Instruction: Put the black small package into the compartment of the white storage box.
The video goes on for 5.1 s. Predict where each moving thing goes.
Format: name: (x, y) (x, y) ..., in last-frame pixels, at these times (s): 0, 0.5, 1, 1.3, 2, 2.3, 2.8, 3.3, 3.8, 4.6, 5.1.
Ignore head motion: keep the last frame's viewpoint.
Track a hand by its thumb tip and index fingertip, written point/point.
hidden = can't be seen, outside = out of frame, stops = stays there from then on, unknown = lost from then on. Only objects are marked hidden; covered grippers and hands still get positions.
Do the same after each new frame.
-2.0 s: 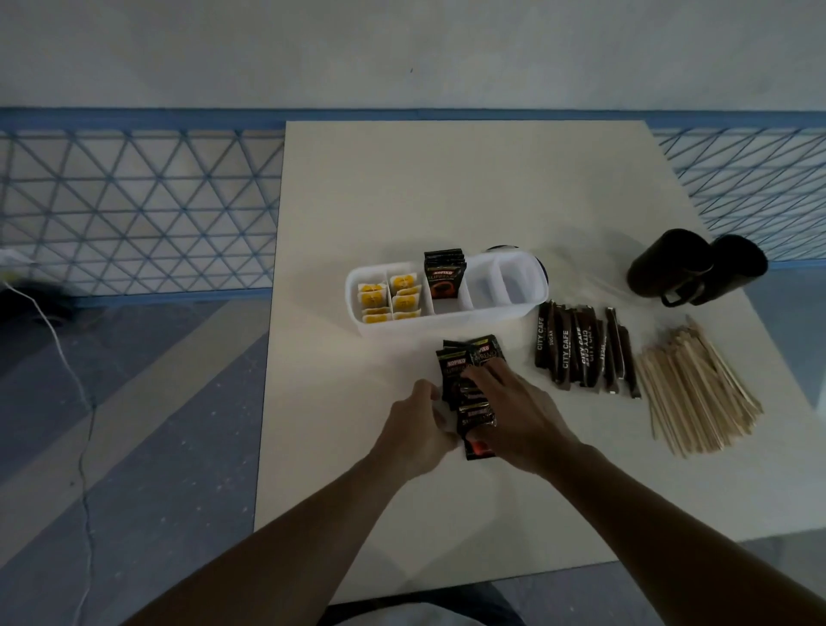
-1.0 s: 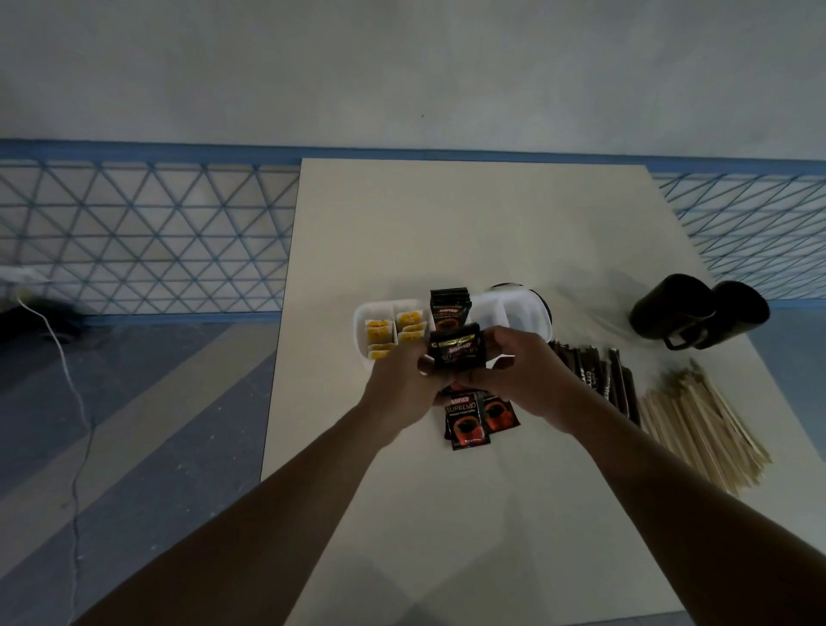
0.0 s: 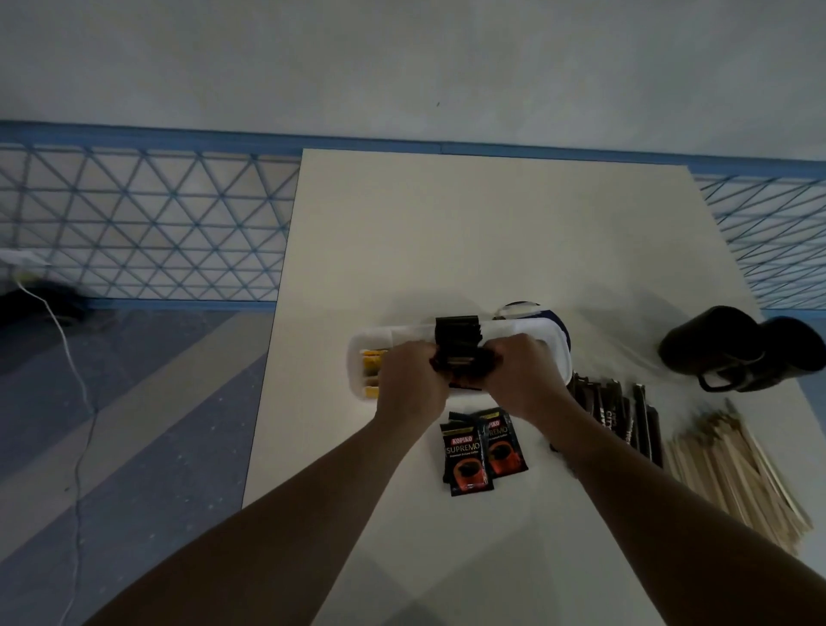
stack of small black coffee packets: (481, 450) (481, 450) (481, 450) (481, 450) (481, 450) (481, 450) (477, 450) (465, 454) (464, 444) (469, 343) (465, 347)
left hand: (442, 367)/(446, 368) (437, 356)/(437, 332) (400, 324)/(410, 304) (406, 316)/(414, 309) (405, 318)/(413, 310) (432, 320)/(438, 324) (454, 424)/(449, 415) (452, 461)/(442, 427) (454, 452)/(441, 439) (441, 352)/(467, 339) (442, 380)/(434, 352)
right hand: (455, 370)/(476, 376) (476, 350)/(474, 338) (460, 372)/(455, 297) (456, 364)/(453, 309) (457, 356)/(454, 303) (476, 337)/(476, 296) (505, 431)/(501, 416) (492, 458)/(488, 450) (475, 454)/(462, 449) (489, 358)/(484, 312) (482, 350)/(500, 359)

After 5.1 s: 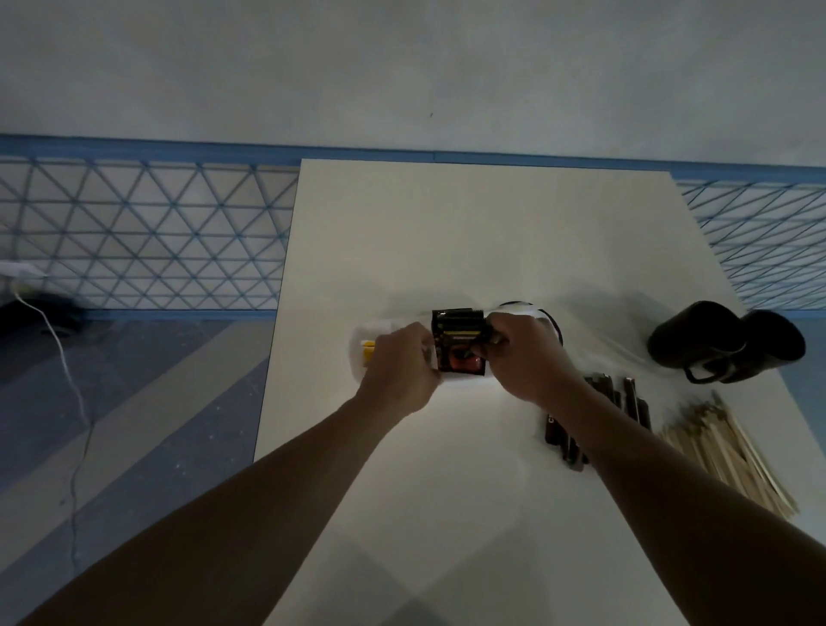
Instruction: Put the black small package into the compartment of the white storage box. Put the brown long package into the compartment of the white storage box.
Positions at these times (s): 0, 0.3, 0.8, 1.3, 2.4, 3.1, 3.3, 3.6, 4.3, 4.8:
bunch of long brown sachets: (636, 405) (636, 405) (636, 405) (636, 405) (636, 405) (636, 405) (636, 405) (636, 405) (624, 415) (614, 421)
left hand: (440, 375)/(432, 349) (444, 373)/(427, 349) (446, 373)/(429, 351) (447, 375)/(430, 350) (450, 374)/(427, 346) (478, 427)/(474, 413) (504, 457)/(494, 433) (543, 452)/(522, 422) (577, 410)/(553, 390) (553, 414)/(549, 406)
right hand: (478, 346)/(494, 353) (484, 346)/(476, 348) (475, 345)/(471, 353) (471, 357)/(460, 324) (465, 353)/(447, 306) (527, 411)/(527, 380) (556, 454)/(549, 441) (631, 464)/(616, 469) (641, 426)/(651, 424) (628, 424)/(635, 426)

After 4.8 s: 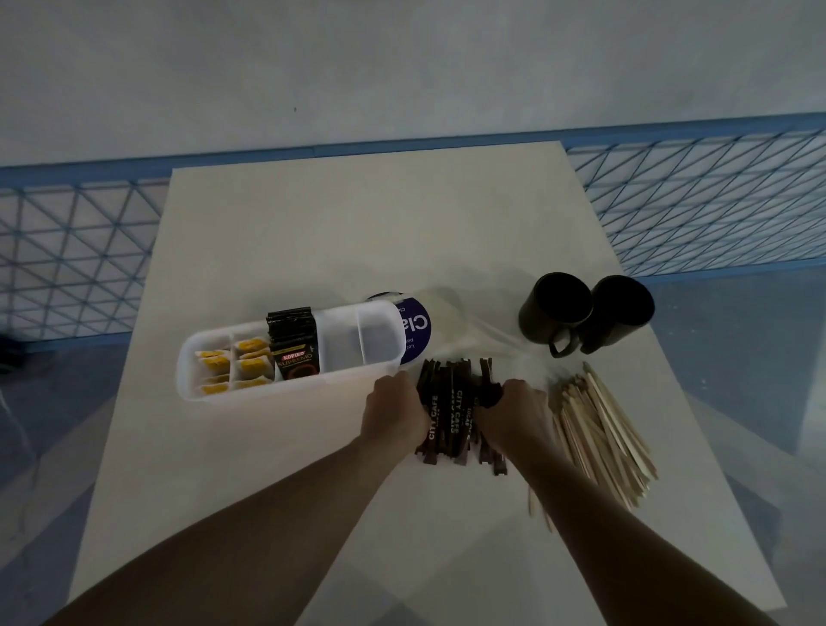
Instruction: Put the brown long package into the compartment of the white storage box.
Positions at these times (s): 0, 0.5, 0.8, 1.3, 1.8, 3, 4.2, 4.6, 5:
bunch of long brown sachets: (426, 400) (420, 401) (413, 391) (413, 374) (315, 286) (315, 335) hidden (328, 333) (328, 333)
bunch of long brown sachets: (490, 404) (490, 409) (494, 406) (500, 396) (400, 304) (347, 330) hidden (345, 328) (345, 328)
left hand: (409, 404)/(411, 396) (407, 409)/(404, 398) (408, 419)/(398, 406) (422, 388)/(421, 404) (337, 294)/(346, 294) (295, 305)/(305, 272) (348, 324)/(354, 321) (420, 403)/(410, 404) (445, 410)/(411, 393)
right hand: (485, 407)/(491, 409) (484, 405)/(490, 405) (483, 401)/(488, 399) (485, 377)/(487, 385) (386, 279)/(388, 290) (337, 329)/(339, 322) (402, 311)/(394, 303) (476, 377)/(482, 366) (456, 404)/(475, 394)

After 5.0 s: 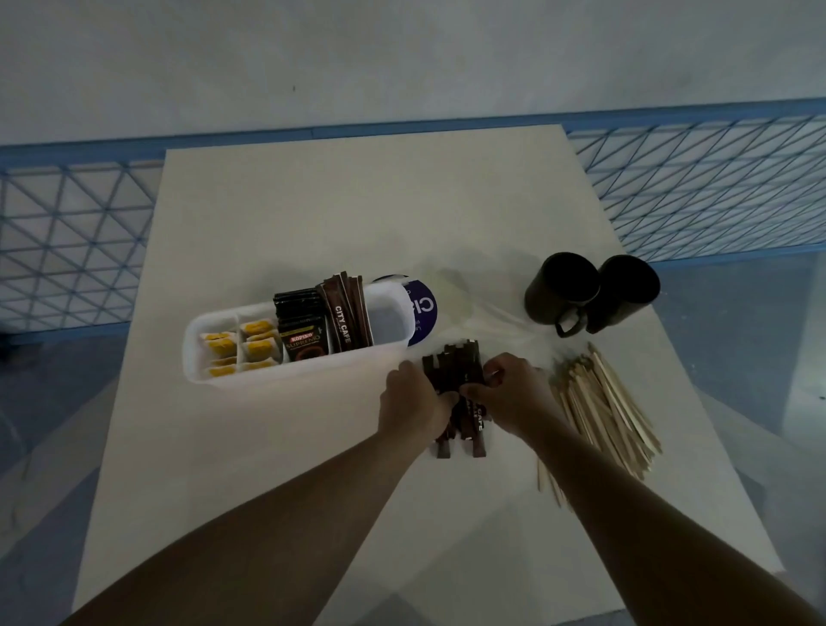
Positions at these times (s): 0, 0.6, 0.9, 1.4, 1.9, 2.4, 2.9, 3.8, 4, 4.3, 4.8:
bunch of long brown sachets: (441, 403) (425, 392) (423, 392) (420, 397) (423, 388) (421, 390) (413, 390) (388, 327) (344, 293) (330, 297) (334, 301)
bunch of long brown sachets: (475, 401) (483, 391) (479, 387) (478, 382) (477, 383) (468, 378) (463, 376) (442, 284) (384, 275) (349, 290) (347, 298)
left hand: (455, 390)/(419, 374) (426, 395)/(417, 386) (425, 392)/(420, 387) (422, 383)/(420, 387) (425, 377)/(418, 373) (421, 384)/(420, 380) (412, 393)/(413, 385) (388, 322)/(395, 316) (348, 282)/(342, 274) (333, 295)/(334, 291) (328, 296)/(327, 264)
right hand: (465, 384)/(483, 374) (486, 368)/(493, 366) (475, 372)/(494, 370) (489, 361)/(488, 372) (487, 369)/(514, 375) (466, 378)/(478, 373) (458, 373)/(474, 359) (436, 260)/(437, 271) (380, 253)/(382, 260) (346, 279)/(348, 286) (347, 312)/(349, 287)

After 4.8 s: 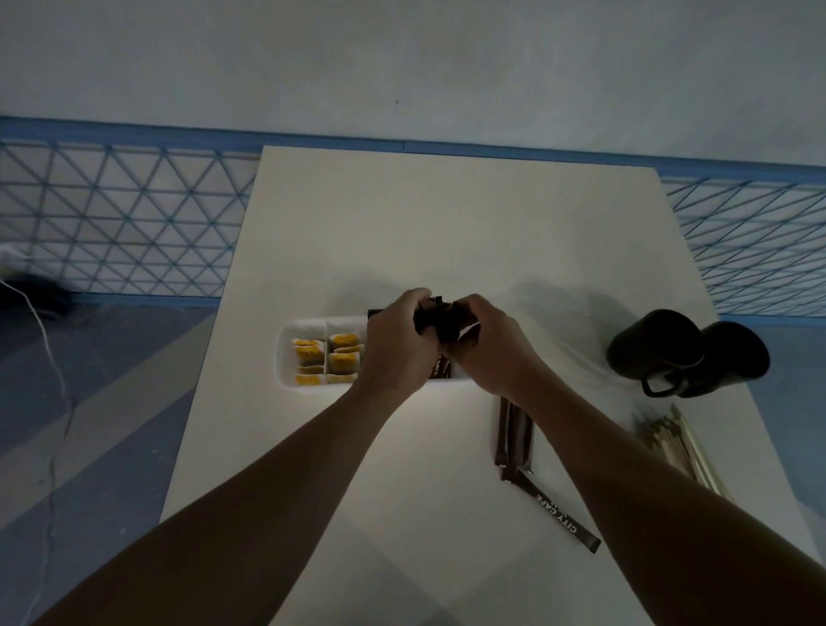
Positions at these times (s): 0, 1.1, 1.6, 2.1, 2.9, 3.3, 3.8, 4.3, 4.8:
bunch of long brown sachets: (430, 327) (423, 338) (431, 335) (419, 346) (419, 346) (419, 346) (419, 346) (419, 346) hidden
bunch of long brown sachets: (510, 435) (510, 435) (510, 435) (510, 435) (512, 431) (514, 431) (504, 421) (510, 402) (442, 323)
few long brown sachets: (552, 510) (552, 510) (552, 510) (564, 523) (591, 470) (550, 432) (542, 426) (555, 408) (531, 390)
left hand: (428, 323)/(430, 289) (429, 349)/(402, 332) (429, 333)/(425, 321) (508, 396)/(508, 405) (510, 429)/(499, 416) (534, 424)/(506, 403) (512, 434)/(502, 418) (522, 406)/(514, 404) (451, 328)/(444, 327)
right hand: (442, 341)/(447, 315) (474, 330)/(469, 315) (526, 366)/(515, 353) (532, 499)/(539, 483) (564, 444)/(571, 447) (537, 410)/(546, 420) (524, 428)/(541, 420) (540, 392)/(543, 401) (516, 375)/(529, 396)

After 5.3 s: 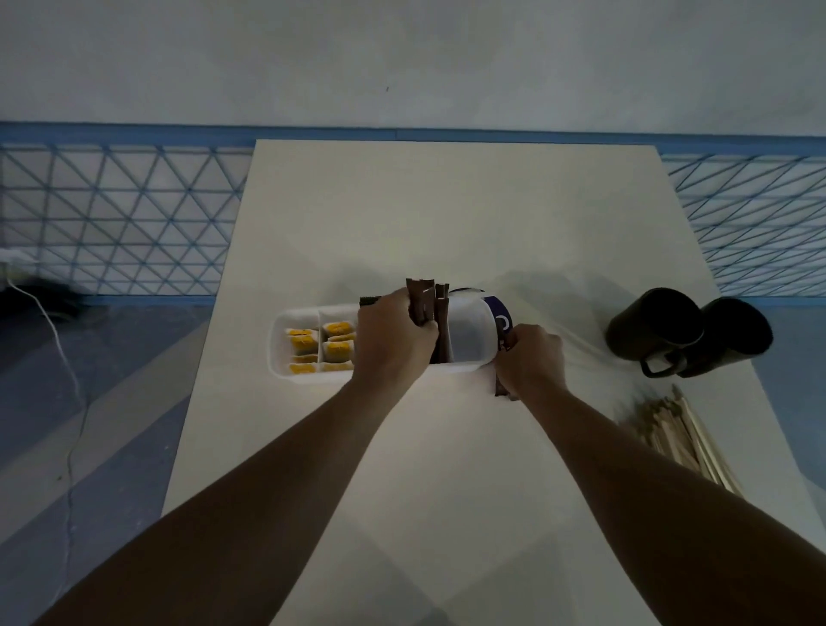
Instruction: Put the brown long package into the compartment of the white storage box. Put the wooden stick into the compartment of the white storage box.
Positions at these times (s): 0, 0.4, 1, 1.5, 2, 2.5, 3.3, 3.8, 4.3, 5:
few long brown sachets: (503, 365) (520, 358) (474, 289) (435, 318) (433, 323) (435, 324) (443, 328) stops
pile of wooden stir sticks: (680, 436) (680, 436) (680, 436) (680, 436) (680, 436) (680, 436) (680, 436) (680, 436) (680, 436) (680, 492)
left hand: (429, 313)/(425, 309) (427, 310)/(419, 296) (394, 338)/(405, 319) (402, 318)/(405, 297) (409, 313)/(405, 267) (417, 310)/(418, 279) (411, 317)/(417, 283) (511, 408)/(511, 408) (634, 474)/(627, 475) (697, 466)/(667, 459)
right hand: (502, 336)/(503, 356) (510, 348)/(519, 357) (473, 280)/(469, 287) (432, 336)/(437, 335) (433, 308)/(423, 273) (442, 316)/(426, 285) (484, 345)/(482, 286) (557, 403)/(549, 386) (723, 465)/(713, 441) (696, 455)/(689, 442)

